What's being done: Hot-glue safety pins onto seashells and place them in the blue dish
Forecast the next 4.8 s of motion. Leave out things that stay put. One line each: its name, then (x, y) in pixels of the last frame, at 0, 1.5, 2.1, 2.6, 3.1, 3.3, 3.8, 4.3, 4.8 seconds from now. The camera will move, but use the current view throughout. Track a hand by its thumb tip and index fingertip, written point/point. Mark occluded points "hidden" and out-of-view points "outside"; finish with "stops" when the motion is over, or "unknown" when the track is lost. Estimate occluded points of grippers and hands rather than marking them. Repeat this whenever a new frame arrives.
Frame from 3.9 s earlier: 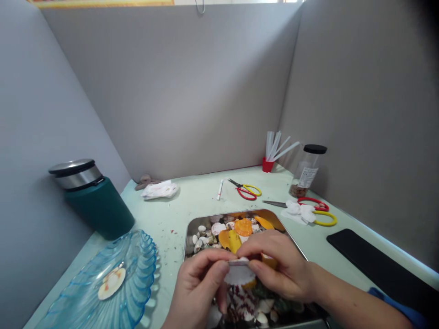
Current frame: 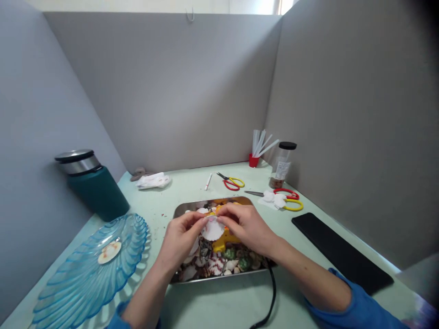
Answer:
white scallop shell with safety pin: (213, 228) (210, 235) (211, 235) (209, 237) (207, 231) (202, 230) (204, 229) (202, 231) (203, 237)
left hand: (210, 219)/(211, 221) (210, 223)/(209, 225) (212, 224)/(208, 225) (212, 225)/(210, 225) (206, 224)/(207, 219) (200, 220)/(202, 216) (203, 221)/(203, 215) (199, 218)/(202, 220) (200, 222)/(202, 229)
right hand: (219, 217)/(218, 220) (215, 224)/(216, 228) (214, 222)/(214, 224) (213, 231)/(213, 226) (213, 223)/(212, 223) (206, 223)/(205, 221) (207, 223)/(207, 226) (207, 224)/(204, 223) (208, 230)/(209, 231)

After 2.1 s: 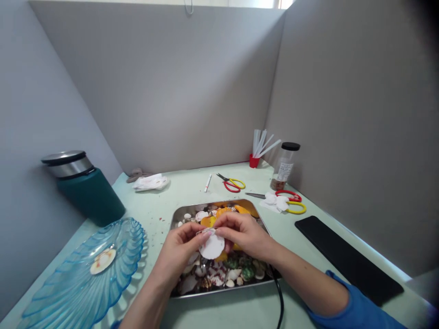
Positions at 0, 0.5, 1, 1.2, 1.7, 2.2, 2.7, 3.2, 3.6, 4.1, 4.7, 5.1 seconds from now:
white scallop shell with safety pin: (212, 244) (211, 246) (208, 239) (202, 238) (205, 238) (202, 240) (204, 247) (204, 240) stops
left hand: (213, 232)/(209, 232) (214, 233)/(210, 233) (207, 232)/(208, 225) (200, 227)/(202, 223) (204, 229)/(204, 221) (200, 225)/(203, 227) (201, 230)/(203, 237) (202, 229)/(205, 225) (200, 223)/(206, 221) (200, 225)/(206, 226) (203, 229)/(206, 226) (202, 228)/(203, 224)
right hand: (216, 230)/(215, 231) (215, 239)/(214, 234) (214, 230)/(213, 231) (207, 231)/(206, 228) (208, 231)/(208, 234) (208, 232)/(204, 230) (209, 239)/(210, 240) (208, 230)/(208, 226) (209, 228)/(209, 229) (209, 234)/(210, 239) (210, 229)/(215, 233) (208, 234)/(214, 236)

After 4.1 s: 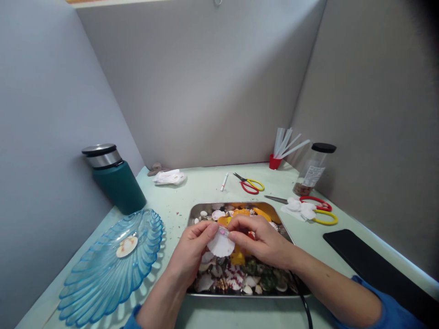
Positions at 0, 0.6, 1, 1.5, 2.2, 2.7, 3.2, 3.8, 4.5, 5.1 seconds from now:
left hand: (220, 225)/(226, 226) (223, 229)/(225, 226) (222, 228)/(222, 224) (224, 228)/(226, 224) (223, 229)/(223, 236) (224, 228)/(222, 222) (226, 230)/(224, 230) (229, 231)/(226, 227) (223, 228)/(222, 234) (229, 231)/(225, 229)
right hand: (229, 235)/(229, 240) (230, 230)/(235, 235) (228, 235)/(234, 237) (232, 230)/(231, 229) (232, 238)/(223, 232) (231, 231)/(226, 226) (231, 235)/(227, 232) (231, 230)/(229, 230) (231, 236)/(224, 235) (232, 236)/(227, 232)

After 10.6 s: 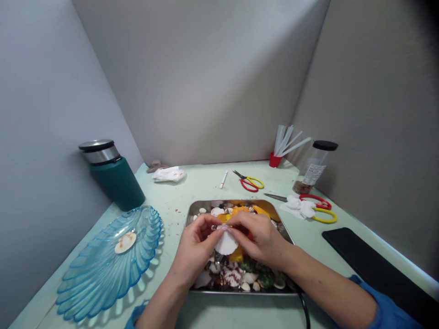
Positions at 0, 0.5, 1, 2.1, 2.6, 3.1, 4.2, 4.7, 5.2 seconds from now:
left hand: (228, 228)/(222, 226) (228, 229)/(223, 226) (228, 229)/(221, 223) (224, 228)/(225, 222) (225, 227)/(223, 224) (224, 227)/(223, 224) (224, 226)/(223, 222) (227, 230)/(225, 228) (225, 224)/(222, 215)
right hand: (231, 230)/(228, 230) (232, 231)/(229, 230) (231, 229)/(226, 223) (231, 230)/(223, 227) (231, 230)/(225, 226) (231, 231)/(226, 226) (232, 229)/(227, 228) (232, 232)/(229, 233) (233, 224)/(229, 218)

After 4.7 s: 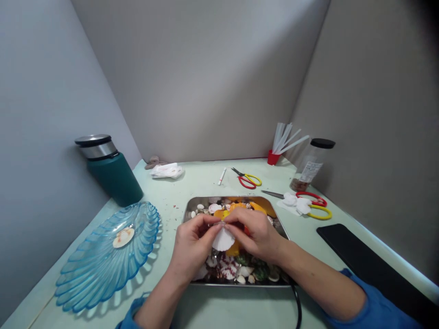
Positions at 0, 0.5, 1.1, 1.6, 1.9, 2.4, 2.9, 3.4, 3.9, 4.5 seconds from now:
white scallop shell with safety pin: (223, 239) (221, 230) (223, 228) (221, 230) (222, 229) (223, 227) (222, 230) (224, 232) (225, 235) (223, 232)
left hand: (223, 225)/(222, 223) (221, 219)/(219, 210) (223, 218)/(223, 216) (225, 220)/(223, 219) (223, 223)/(222, 222) (222, 224)/(225, 220) (219, 222)/(221, 221) (225, 223)/(222, 214) (224, 225)/(223, 221) (225, 221)/(222, 219)
right hand: (229, 227)/(225, 228) (229, 219)/(226, 213) (228, 218)/(225, 216) (229, 222)/(225, 222) (230, 223)/(226, 223) (232, 225)/(227, 223) (231, 227)/(227, 223) (231, 223)/(229, 223) (231, 226)/(229, 226) (230, 223)/(226, 220)

